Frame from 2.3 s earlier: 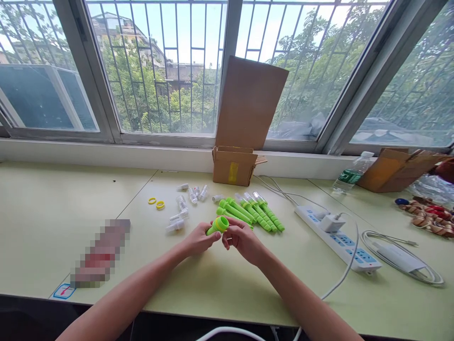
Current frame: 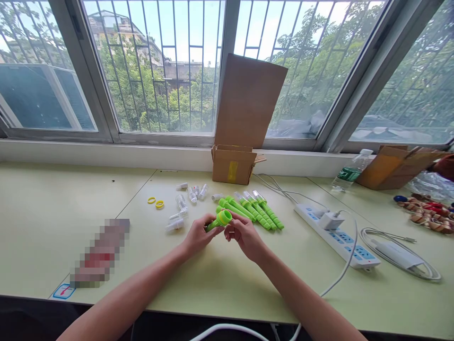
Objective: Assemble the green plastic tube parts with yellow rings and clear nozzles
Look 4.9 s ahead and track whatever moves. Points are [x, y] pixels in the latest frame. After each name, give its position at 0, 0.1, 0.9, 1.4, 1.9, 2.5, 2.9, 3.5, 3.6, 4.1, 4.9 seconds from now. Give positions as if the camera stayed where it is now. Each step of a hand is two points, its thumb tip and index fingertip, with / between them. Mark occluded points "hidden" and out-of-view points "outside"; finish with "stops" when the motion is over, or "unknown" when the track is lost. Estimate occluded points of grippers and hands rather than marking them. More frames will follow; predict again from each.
left hand: [224, 228]/[220, 226] [223, 227]/[222, 225] [226, 232]/[225, 241] [229, 239]/[225, 248] [226, 232]/[221, 228] [223, 231]/[219, 243] [226, 238]/[223, 249] [228, 235]/[227, 230] [226, 233]/[225, 233] [219, 227]/[220, 240] [225, 228]/[223, 234]
right hand: [229, 222]/[221, 212] [229, 220]/[222, 212] [226, 229]/[218, 216] [224, 231]/[214, 219] [226, 223]/[218, 215] [226, 227]/[216, 218] [225, 228]/[218, 226] [226, 225]/[219, 225] [226, 224]/[219, 223] [227, 226]/[217, 219] [229, 220]/[224, 219]

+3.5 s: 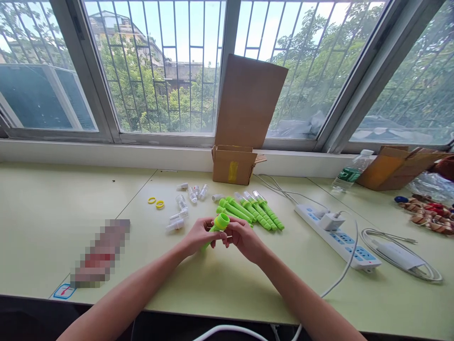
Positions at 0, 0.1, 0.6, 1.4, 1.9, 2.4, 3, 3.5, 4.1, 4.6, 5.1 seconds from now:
green plastic tube with yellow ring: [217, 226] [217, 226] [219, 226] [219, 222] [216, 225] [216, 228] [217, 230] [222, 237] [216, 223] [220, 226] [221, 224]
left hand: [228, 235]/[227, 230] [227, 233]/[225, 233] [219, 227]/[220, 241] [225, 228]/[223, 235] [229, 234]/[229, 237] [230, 238]/[227, 248] [230, 243]/[227, 250] [231, 252]/[223, 255] [228, 230]/[223, 241] [229, 234]/[227, 235] [229, 234]/[226, 234]
right hand: [226, 225]/[219, 225] [226, 224]/[220, 224] [227, 227]/[217, 219] [229, 220]/[224, 219] [226, 223]/[221, 221] [223, 227]/[217, 225] [224, 229]/[219, 230] [222, 229]/[217, 226] [224, 225]/[217, 219] [225, 222]/[223, 218] [222, 225]/[220, 216]

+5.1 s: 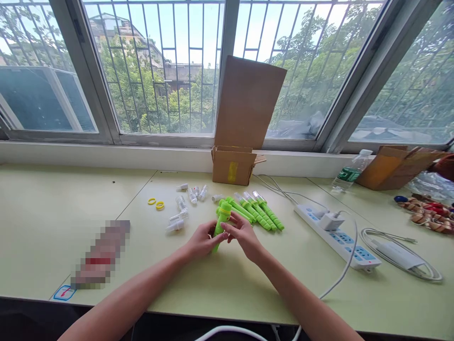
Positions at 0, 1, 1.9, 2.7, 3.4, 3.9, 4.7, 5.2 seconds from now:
left hand: [228, 234]/[225, 234] [223, 235]/[221, 236] [223, 236]/[221, 237] [224, 236]/[220, 238] [224, 236]/[220, 238] [225, 236]/[221, 238] [217, 222]/[215, 227] [211, 203]/[217, 195]
right hand: [221, 226]/[220, 216] [218, 229]/[216, 225] [218, 230]/[217, 228] [217, 230]/[217, 229] [218, 229]/[216, 229] [218, 230]/[217, 229] [226, 221]/[226, 223] [224, 222]/[225, 224]

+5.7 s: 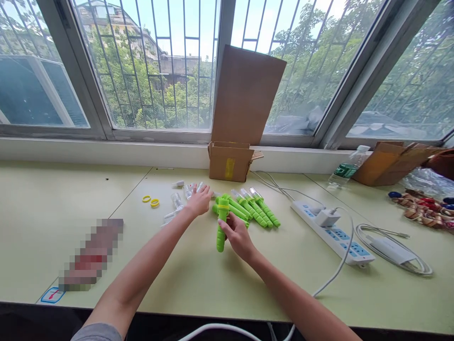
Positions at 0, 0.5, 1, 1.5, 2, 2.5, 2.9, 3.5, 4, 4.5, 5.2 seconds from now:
translucent white nozzle: [214, 195] [218, 192] [213, 201] [205, 216] [203, 216] [193, 206] [193, 207] [195, 209] [196, 208] [197, 209] [200, 209]
left hand: [205, 201]/[213, 196] [215, 195]/[218, 191] [210, 194]/[209, 196] [207, 211]/[204, 203] [208, 211]/[205, 205] [196, 202]/[192, 196] [195, 203]/[192, 197] [203, 205]/[197, 201] [202, 205]/[196, 201] [206, 207]/[198, 202] [206, 207]/[199, 199]
right hand: [219, 221]/[220, 223] [219, 221]/[220, 223] [219, 222]/[220, 225] [222, 223]/[223, 223] [224, 229]/[220, 221] [222, 234]/[214, 222] [222, 231]/[215, 218] [216, 228]/[213, 214] [217, 226]/[218, 220] [217, 226]/[215, 223] [217, 229]/[219, 226]

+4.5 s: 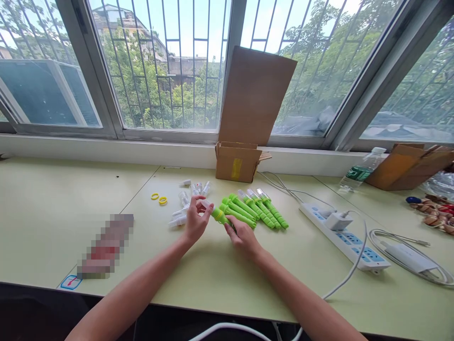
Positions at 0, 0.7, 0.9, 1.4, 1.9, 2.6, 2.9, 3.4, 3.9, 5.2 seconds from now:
clear plastic cap: [179, 213] [179, 213] [179, 213] [179, 213] [177, 214] hidden hidden hidden hidden [204, 203]
left hand: [214, 206]/[206, 201] [215, 205]/[207, 197] [204, 200]/[205, 198] [206, 213]/[201, 210] [197, 215]/[197, 214] [198, 217]/[206, 211] [208, 209]/[211, 197] [207, 206]/[212, 193] [213, 216]/[227, 209] [210, 202]/[205, 197]

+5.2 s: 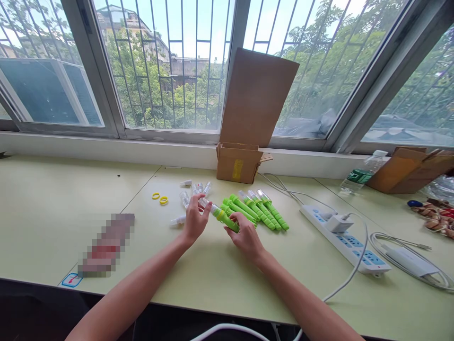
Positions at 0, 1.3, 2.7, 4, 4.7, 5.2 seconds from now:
right hand: [227, 227]/[229, 221] [224, 228]/[227, 217] [225, 227]/[227, 219] [226, 225]/[226, 224] [225, 227]/[226, 220] [224, 227]/[222, 229]

